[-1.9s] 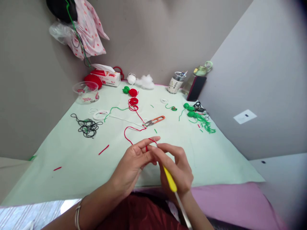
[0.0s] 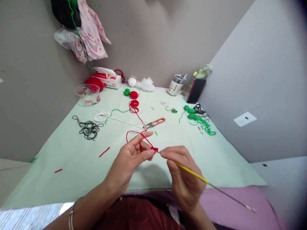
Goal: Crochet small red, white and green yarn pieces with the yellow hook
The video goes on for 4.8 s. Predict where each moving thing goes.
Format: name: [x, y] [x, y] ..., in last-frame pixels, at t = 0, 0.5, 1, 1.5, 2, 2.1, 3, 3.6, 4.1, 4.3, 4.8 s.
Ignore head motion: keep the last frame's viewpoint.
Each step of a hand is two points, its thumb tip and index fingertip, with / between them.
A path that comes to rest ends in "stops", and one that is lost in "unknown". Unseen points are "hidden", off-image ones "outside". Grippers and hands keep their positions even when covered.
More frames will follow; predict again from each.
yellow crochet hook: [193, 173] [203, 167] [172, 184] [193, 159] [200, 155] [192, 161] [201, 158] [187, 174] [189, 167] [191, 159] [189, 156]
red yarn crochet piece: [154, 149] [158, 151] [155, 150] [160, 154] [156, 151] [158, 153] [160, 153] [160, 157] [159, 155] stops
left hand: [158, 147]/[154, 131] [158, 149]/[159, 141] [161, 148]/[160, 138] [163, 152]/[162, 143] [158, 149]/[158, 140] [162, 153]/[158, 135] [161, 150]/[162, 141] [162, 152]/[167, 140] [163, 154]/[166, 144] [162, 150]/[163, 141] [162, 150]/[160, 138]
right hand: [169, 160]/[160, 155] [175, 155]/[166, 154] [160, 159]/[152, 154] [170, 151]/[163, 151] [181, 150]/[174, 151] [169, 153]/[162, 152] [179, 153]/[170, 154] [165, 158]/[159, 153] [167, 154]/[161, 153] [167, 152]/[161, 151] [170, 150]/[164, 150]

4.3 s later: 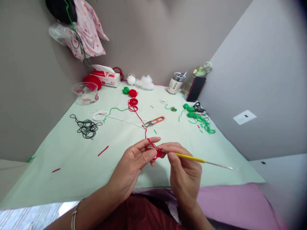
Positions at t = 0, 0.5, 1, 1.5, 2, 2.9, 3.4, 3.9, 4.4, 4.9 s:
yellow crochet hook: [191, 158] [188, 154] [185, 164] [178, 162] [175, 160] [173, 158] [176, 159] [176, 159] [180, 157] [209, 171]
red yarn crochet piece: [160, 153] [161, 154] [159, 153] [156, 153] [153, 155] [153, 163] [156, 163] [156, 165] [162, 159] [203, 194]
left hand: [161, 149]/[162, 139] [161, 148]/[159, 137] [158, 151]/[158, 139] [157, 150]/[156, 136] [153, 152]/[153, 135] [148, 162]/[158, 144] [156, 161]/[159, 144] [154, 166]/[164, 149] [147, 156]/[151, 144] [88, 45]/[98, 64]
right hand: [166, 151]/[160, 149] [170, 148]/[163, 148] [162, 151]/[164, 151] [156, 152]/[158, 152] [152, 153]/[156, 152] [154, 159]/[159, 160] [155, 158]/[160, 158] [157, 160]/[162, 161] [162, 156]/[167, 157] [199, 186]/[197, 181]

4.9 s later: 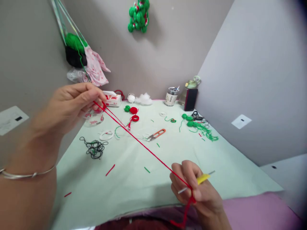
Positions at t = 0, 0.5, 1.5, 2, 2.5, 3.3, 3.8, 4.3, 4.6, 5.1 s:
yellow crochet hook: [201, 180] [190, 183] [178, 199] [164, 178] [165, 171] [165, 179] [168, 172] [173, 178] [162, 198] [183, 160]
red yarn crochet piece: [192, 199] [163, 190] [147, 186] [143, 171] [144, 166] [144, 167] [144, 166] [144, 164] [147, 160] [149, 167]
left hand: [98, 91]/[105, 101] [137, 165]/[156, 141] [148, 182]/[145, 156] [142, 170]/[141, 152] [134, 154]/[136, 148] [144, 163]/[142, 148] [143, 162]/[140, 144] [144, 161]/[141, 143] [146, 161]/[139, 142] [148, 162]/[146, 144]
right hand: [193, 194]/[195, 190] [164, 190]/[169, 184] [150, 185]/[146, 188] [144, 169]/[145, 168] [145, 163]/[147, 162] [145, 165]/[145, 165] [148, 163]/[146, 163] [156, 167]/[148, 164] [151, 170]/[143, 164] [168, 160]/[158, 161]

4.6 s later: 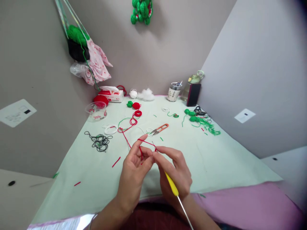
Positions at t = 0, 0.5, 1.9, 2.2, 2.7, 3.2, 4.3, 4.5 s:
yellow crochet hook: [172, 184] [192, 149] [190, 156] [183, 171] [188, 165] [175, 190] [176, 180] [196, 155]
red yarn crochet piece: [155, 151] [158, 157] [155, 157] [158, 158] [159, 158] [156, 157] [159, 162] [154, 155]
left hand: [154, 151]/[146, 135] [157, 153]/[154, 136] [155, 153]/[155, 142] [157, 154]/[157, 145] [158, 156]/[159, 145] [158, 156]/[157, 145] [160, 155]/[159, 143] [155, 153]/[156, 143]
right hand: [160, 160]/[153, 154] [177, 150]/[167, 151] [172, 154]/[165, 154] [166, 158]/[159, 155] [166, 157]/[159, 154] [163, 166]/[156, 161] [163, 158]/[157, 154] [178, 151]/[170, 151]

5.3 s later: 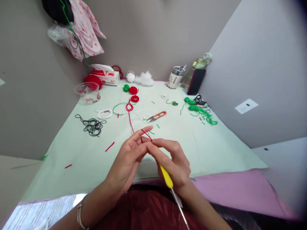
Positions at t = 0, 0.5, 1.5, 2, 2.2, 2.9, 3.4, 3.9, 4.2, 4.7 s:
yellow crochet hook: [167, 178] [193, 142] [197, 144] [195, 145] [193, 144] [197, 146] [187, 145] [180, 147] [177, 153] [187, 141]
left hand: [153, 139]/[153, 127] [155, 141]/[157, 133] [153, 139]/[153, 134] [153, 140]/[151, 139] [154, 141]/[152, 141] [153, 140]/[152, 143] [158, 139]/[152, 126] [156, 143]/[149, 127] [152, 142]/[145, 126] [150, 139]/[149, 126]
right hand: [158, 152]/[149, 148] [174, 138]/[165, 138] [177, 139]/[168, 137] [174, 140]/[165, 140] [173, 141]/[165, 140] [175, 142]/[167, 140] [165, 141]/[159, 140] [160, 141]/[158, 141] [156, 143]/[150, 141] [166, 141]/[157, 141]

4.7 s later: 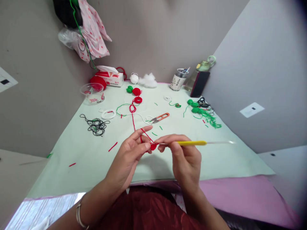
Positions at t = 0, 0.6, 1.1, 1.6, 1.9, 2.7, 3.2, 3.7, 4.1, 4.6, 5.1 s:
yellow crochet hook: [192, 143] [187, 149] [186, 166] [185, 164] [187, 149] [186, 160] [190, 152] [172, 179] [191, 151] [198, 151] [197, 143]
red yarn crochet piece: [153, 146] [158, 144] [157, 147] [158, 148] [159, 146] [159, 149] [160, 147] [157, 146] [160, 148] [154, 146] [153, 146]
left hand: [154, 140]/[152, 127] [159, 144]/[160, 132] [157, 139]/[160, 132] [161, 141]/[160, 130] [160, 143]/[158, 129] [159, 144]/[159, 132] [162, 147]/[160, 131] [160, 144]/[158, 130] [161, 145]/[161, 133] [157, 141]/[156, 132] [157, 141]/[156, 131]
right hand: [170, 142]/[161, 142] [167, 142]/[160, 143] [160, 148]/[155, 142] [162, 147]/[158, 143] [166, 143]/[161, 140] [167, 146]/[161, 143] [166, 144]/[161, 142] [162, 155]/[155, 148] [168, 144]/[161, 144] [174, 144]/[168, 143] [175, 141]/[168, 142]

